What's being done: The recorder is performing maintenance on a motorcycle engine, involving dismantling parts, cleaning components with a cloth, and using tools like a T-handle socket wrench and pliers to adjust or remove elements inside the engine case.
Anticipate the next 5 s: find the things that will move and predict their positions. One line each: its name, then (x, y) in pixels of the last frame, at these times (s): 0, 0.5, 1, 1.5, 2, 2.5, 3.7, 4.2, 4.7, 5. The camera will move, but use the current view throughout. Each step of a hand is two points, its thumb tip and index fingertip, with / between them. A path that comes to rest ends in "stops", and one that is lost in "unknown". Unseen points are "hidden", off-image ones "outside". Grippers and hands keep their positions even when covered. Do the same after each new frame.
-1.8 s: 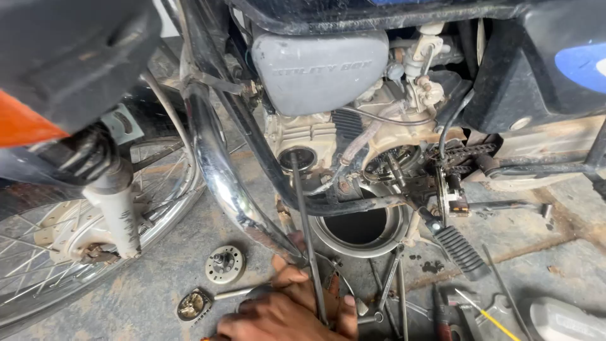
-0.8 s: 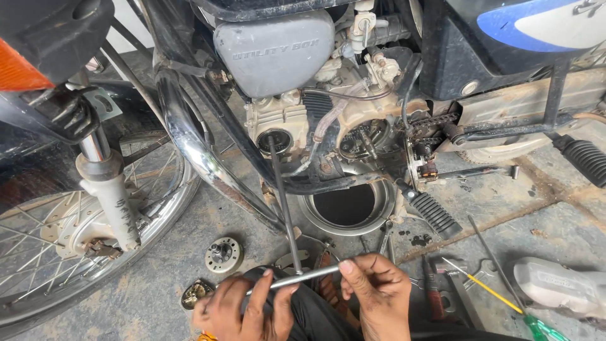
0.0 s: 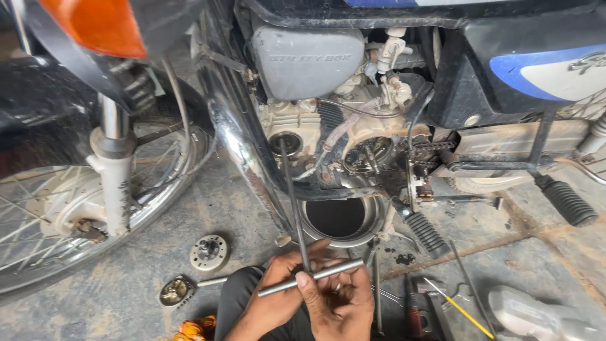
silver T-handle socket wrench: (298, 220) (308, 213) (315, 215) (314, 219) (311, 218) (314, 219) hidden hidden hidden hidden
left hand: (322, 275)/(330, 262) (301, 183)/(313, 193) (306, 186)/(319, 192) (301, 181)/(317, 181) (298, 175)/(313, 175) (297, 172)/(311, 169) (334, 271)/(338, 288) (339, 291)/(342, 294) (344, 289)/(342, 280) (311, 272)/(312, 271)
right hand: (306, 276)/(322, 267) (299, 297)/(295, 268) (317, 290)/(320, 279) (327, 303)/(326, 299) (320, 311)/(327, 314) (320, 308)/(318, 300) unknown

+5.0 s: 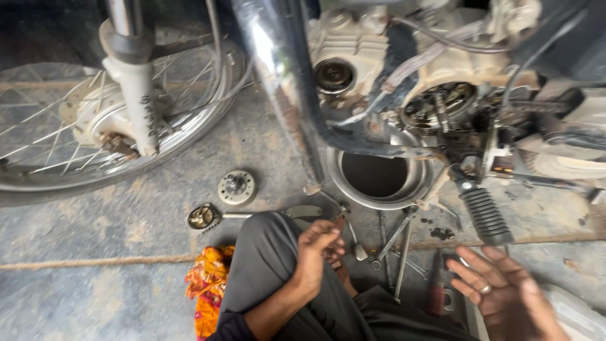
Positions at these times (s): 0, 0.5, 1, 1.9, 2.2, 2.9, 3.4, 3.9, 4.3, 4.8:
dark T-handle socket wrench: hidden hidden hidden hidden hidden hidden hidden (306, 181) (365, 308) (391, 207)
left hand: (334, 231)/(336, 230) (320, 193)/(321, 200) (318, 196)/(320, 198) (319, 197)/(321, 196) (318, 196)/(320, 194) (287, 177)/(292, 174) (293, 133)/(274, 139) (281, 186)/(282, 195) (342, 314)/(341, 310) (395, 185)/(387, 149)
right hand: (528, 279)/(485, 250) (444, 284)/(445, 273) (448, 290)/(450, 275) (450, 289)/(453, 276) (450, 287)/(452, 274) (449, 286)/(453, 272) (448, 284)/(449, 273) (394, 285)/(391, 273) (369, 308)/(366, 284) (396, 248)/(395, 221)

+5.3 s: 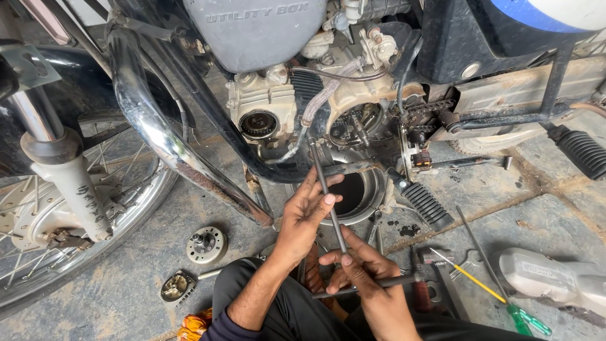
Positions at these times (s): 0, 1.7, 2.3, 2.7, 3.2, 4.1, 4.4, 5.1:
dark T-handle socket wrench: (333, 218) (315, 200) (344, 216) (347, 222) (344, 228) (336, 228) (336, 211) (387, 243)
right hand: (346, 256)/(342, 231) (375, 250)/(362, 237) (353, 312)/(357, 305) (355, 299)/(365, 296) unknown

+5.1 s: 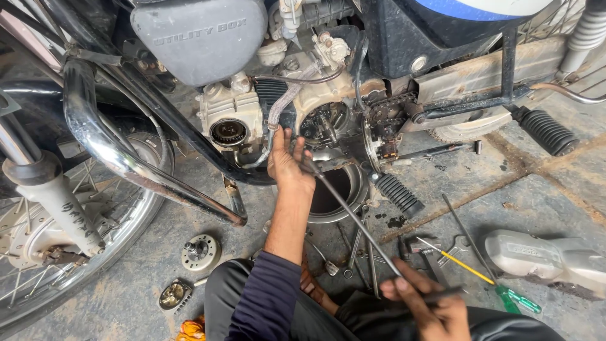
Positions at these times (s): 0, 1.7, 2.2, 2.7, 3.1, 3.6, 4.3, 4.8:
dark T-handle socket wrench: (365, 232) hidden hidden (391, 290) (388, 272) (377, 284) (377, 285) (381, 276)
small metal bolt: hidden (299, 190) (295, 195) (315, 208) (321, 206) (315, 179) (308, 148) (235, 317)
left hand: (278, 127)/(283, 133) (295, 197)/(305, 189) (289, 201)/(303, 195) (313, 218)/(311, 206) (325, 217)/(317, 209) (315, 160)/(308, 156) (312, 153)/(304, 150) (234, 322)/(228, 313)

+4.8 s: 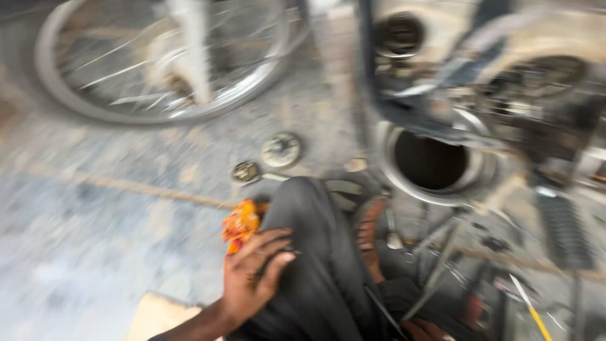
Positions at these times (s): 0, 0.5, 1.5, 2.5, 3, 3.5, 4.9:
round metal flywheel rotor: (281, 150) (281, 150) (281, 150) (281, 150) (281, 150) (281, 150) (273, 161)
orange patterned cloth: (241, 225) (241, 225) (243, 248) hidden hidden hidden hidden
left hand: (289, 255)/(287, 243) outside (240, 245)/(242, 237) (349, 133)/(340, 132) (355, 152)/(352, 152) (351, 155)/(351, 155) (280, 157)/(266, 151)

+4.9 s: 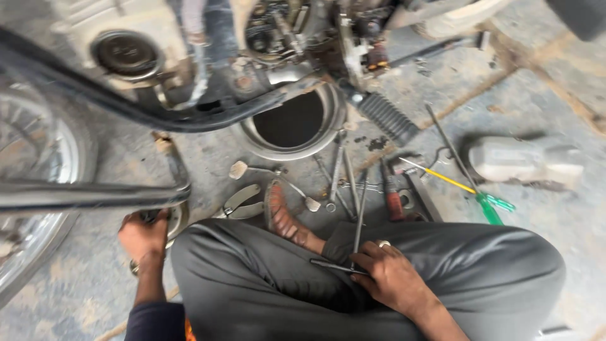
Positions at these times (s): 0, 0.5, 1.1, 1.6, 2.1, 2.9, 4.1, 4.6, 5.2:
round metal flywheel rotor: (161, 220) (193, 242) (237, 273) (327, 209) (326, 196) (323, 190) stops
red-handled tool: (392, 197) (392, 197) (392, 197) (392, 197) (409, 171) (373, 150) stops
metal hammer: (420, 192) (430, 186) (427, 185) (447, 175) (450, 182) (454, 173) (432, 157) hidden hidden
large steel combination spanner: (406, 202) (406, 202) (406, 202) (406, 202) (406, 202) (435, 205) (421, 173) (409, 158) (401, 163)
right hand: (354, 279)/(351, 256) (433, 205)/(439, 197) (418, 193)/(430, 182) (394, 179)/(417, 191) (421, 168)/(429, 185) (434, 194)/(447, 189) (429, 167)/(427, 170) (408, 151)/(413, 162) (432, 145)/(407, 161)

